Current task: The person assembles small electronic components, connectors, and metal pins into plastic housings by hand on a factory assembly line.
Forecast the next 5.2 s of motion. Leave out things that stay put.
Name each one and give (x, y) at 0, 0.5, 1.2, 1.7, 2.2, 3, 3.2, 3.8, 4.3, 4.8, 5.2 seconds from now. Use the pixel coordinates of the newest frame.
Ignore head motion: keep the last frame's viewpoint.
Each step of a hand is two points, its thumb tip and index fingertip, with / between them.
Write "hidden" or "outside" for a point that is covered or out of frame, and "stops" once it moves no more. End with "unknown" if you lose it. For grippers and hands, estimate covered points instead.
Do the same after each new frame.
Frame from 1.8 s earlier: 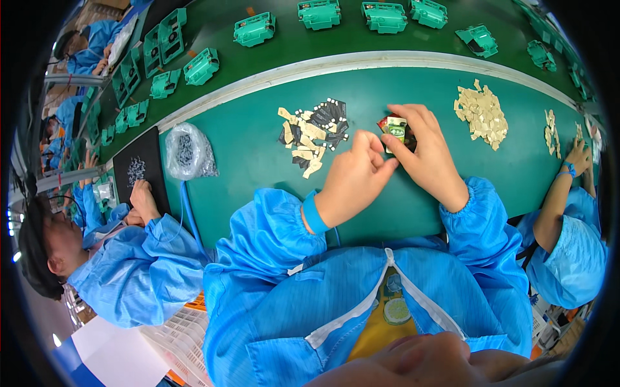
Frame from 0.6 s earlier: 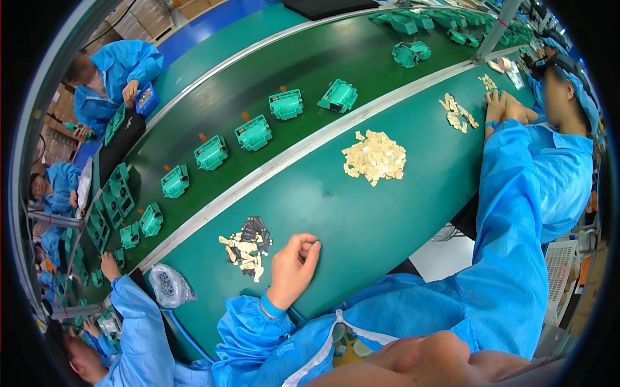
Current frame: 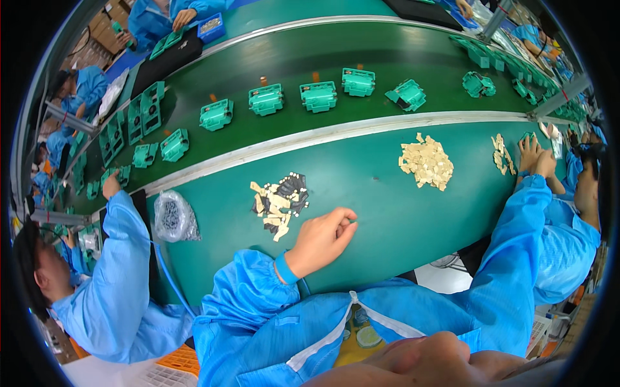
black flexible strip with beige backing: hidden hidden hidden (301, 184) (368, 156) (381, 162) (382, 160) (386, 162) (388, 161) (393, 161) (396, 162)
left hand: (353, 228)/(351, 218) (336, 222)/(334, 213) (304, 208)/(296, 202) (306, 191)/(300, 186) (373, 162)/(366, 152) (375, 163)/(371, 154) (376, 162)/(372, 153) (384, 169)/(384, 163) (384, 169)/(386, 164) (392, 166)/(392, 160) (392, 168)/(394, 164)
right hand: (539, 127)/(543, 123) (345, 202)/(338, 194) (351, 191)/(347, 186) (356, 189)/(353, 182) (379, 170)/(377, 158) (388, 164)/(381, 162) (388, 167)/(382, 166) (388, 166)/(385, 164) (393, 165)/(392, 164) (400, 163)/(398, 161) (402, 164)/(401, 162)

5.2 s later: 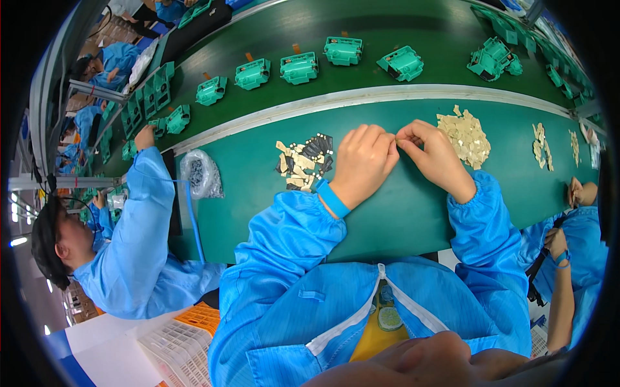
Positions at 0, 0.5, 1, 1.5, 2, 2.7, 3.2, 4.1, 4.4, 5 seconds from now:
black flexible strip with beige backing: (395, 138) (401, 137) (406, 138) (410, 141) (448, 106) (469, 92) (456, 111) (459, 110) (461, 111) (467, 112)
left hand: (389, 145)/(390, 141) (397, 144)/(396, 141) (402, 144)/(401, 142) (404, 147)/(404, 146) (408, 138)/(407, 137) (459, 125)/(456, 115) (451, 115)/(448, 111) (455, 115)/(455, 111) (457, 117)/(458, 113) (461, 116)/(462, 112)
right hand: (403, 141)/(402, 138) (409, 140)/(409, 137) (415, 141)/(413, 138) (418, 145)/(417, 142) (452, 117)/(452, 117) (477, 96)/(477, 90) (461, 112)/(466, 110) (464, 116)/(464, 114) (466, 118)/(466, 116) (472, 117)/(473, 116)

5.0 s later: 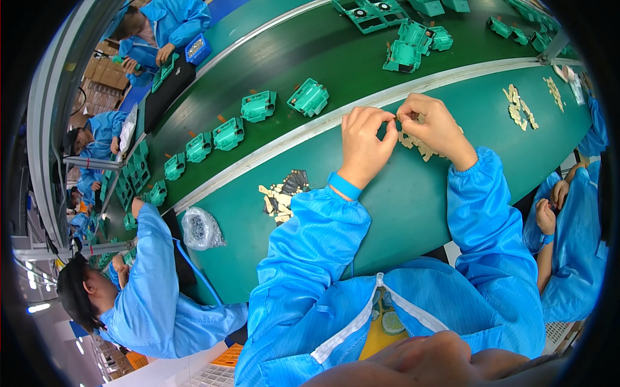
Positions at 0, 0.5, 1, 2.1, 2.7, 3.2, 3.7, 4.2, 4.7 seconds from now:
teal plastic housing: (415, 36) (415, 36) (415, 36) (415, 36) (415, 36) (409, 44) (393, 47) (403, 72) (410, 76)
black flexible strip with beige backing: (397, 117) (415, 103) (415, 97) (446, 75) (434, 35) (423, 7) outside (421, 13) (432, 14)
left hand: (391, 124)/(390, 121) (385, 118)/(385, 113) (396, 120)/(396, 115) (414, 125)/(413, 119) (439, 143)/(434, 140) (440, 141)/(436, 140) (444, 138)/(438, 137) (423, 97)/(390, 73) (422, 97)/(392, 71)
right hand: (404, 120)/(406, 119) (418, 112)/(420, 111) (416, 103)/(416, 109) (438, 82)/(437, 84) (402, 70)/(413, 48) (409, 36)/(424, 11) (406, 37)/(413, 6) (422, 63)/(428, 18) (442, 52)/(441, 24)

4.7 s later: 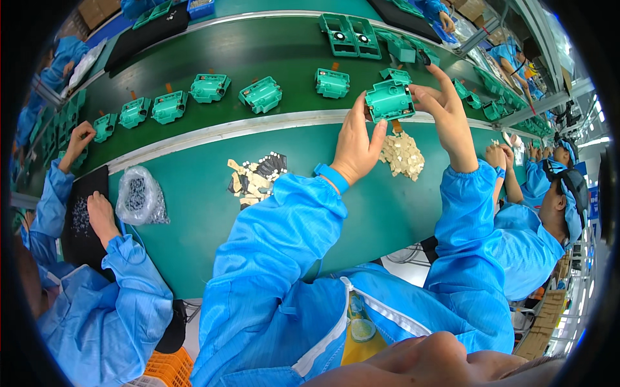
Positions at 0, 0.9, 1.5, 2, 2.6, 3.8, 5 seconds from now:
teal plastic housing: (389, 102) (357, 188) (351, 204) (351, 213) (348, 221) (355, 217) (356, 217)
black flexible strip with beige backing: (424, 58) (401, 170) (382, 189) (379, 210) (381, 218) stops
left hand: (383, 123)/(363, 92) (377, 178)/(362, 156) (351, 232)/(364, 197) (358, 235)/(349, 188) (358, 243)/(346, 191) (361, 228)/(352, 187) (364, 228)/(355, 190)
right hand: (419, 91)/(426, 68) (374, 210)/(397, 176) (378, 213)/(385, 193) (382, 209)/(388, 210) (379, 221)/(384, 218) stops

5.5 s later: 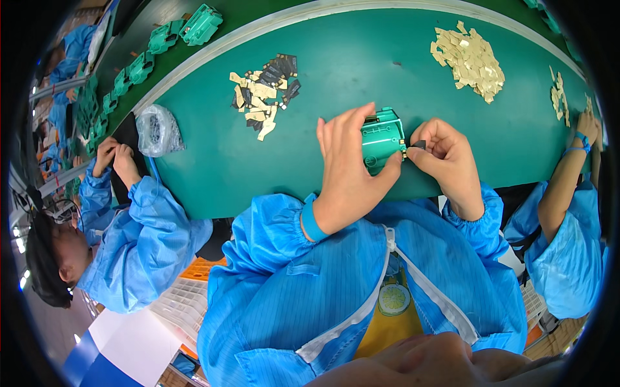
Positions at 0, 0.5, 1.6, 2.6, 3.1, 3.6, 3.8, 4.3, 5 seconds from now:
teal plastic housing: (382, 139) (388, 140) (375, 173) (374, 176) (377, 173) (373, 175) (371, 177) (371, 184) (375, 191)
black flexible strip with beige backing: (417, 146) (411, 144) (378, 178) (367, 183) (369, 180) (357, 179) (358, 177) (358, 178) (348, 183)
left hand: (390, 155)/(371, 104) (391, 158)/(368, 102) (359, 188)/(341, 132) (352, 190)/(341, 139) (354, 187)/(341, 138) (350, 184)/(335, 137) (349, 184)/(335, 138) (349, 185)/(335, 142) (344, 190)/(328, 144)
right hand: (409, 150)/(420, 149) (408, 150)/(421, 151) (380, 184)/(386, 183) (377, 191)/(381, 187) (375, 188)/(382, 183) (364, 184)/(372, 179) (365, 185)/(373, 181) (364, 185)/(373, 178) (360, 186)/(373, 174)

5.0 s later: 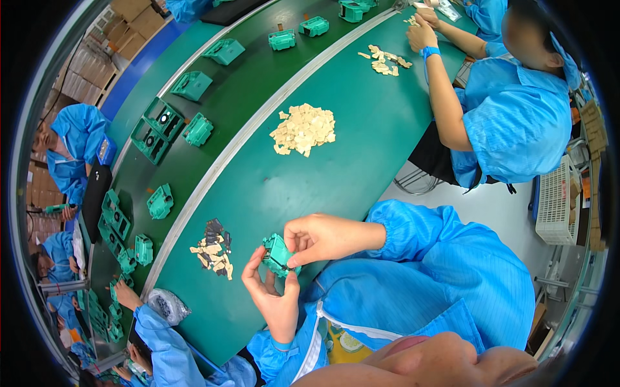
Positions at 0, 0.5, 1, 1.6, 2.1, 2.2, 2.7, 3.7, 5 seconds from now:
teal plastic housing: (279, 255) (277, 241) (257, 258) (245, 240) (230, 224) (236, 221) (223, 94) (203, 108) (203, 108)
left hand: (292, 274)/(259, 254) (294, 262)/(249, 238) (301, 250)/(248, 237) (303, 249)/(252, 232) (305, 248)/(291, 234) (307, 249)/(295, 235) (304, 245)/(294, 231) (225, 231)/(212, 233) (234, 210)/(233, 207)
right hand: (292, 263)/(297, 251) (297, 248)/(295, 237) (291, 240)/(292, 224) (284, 216)/(286, 203) (272, 218)/(242, 191) (276, 212)/(240, 187) (236, 106)/(231, 77) (253, 169)/(247, 165) (249, 204)/(247, 202)

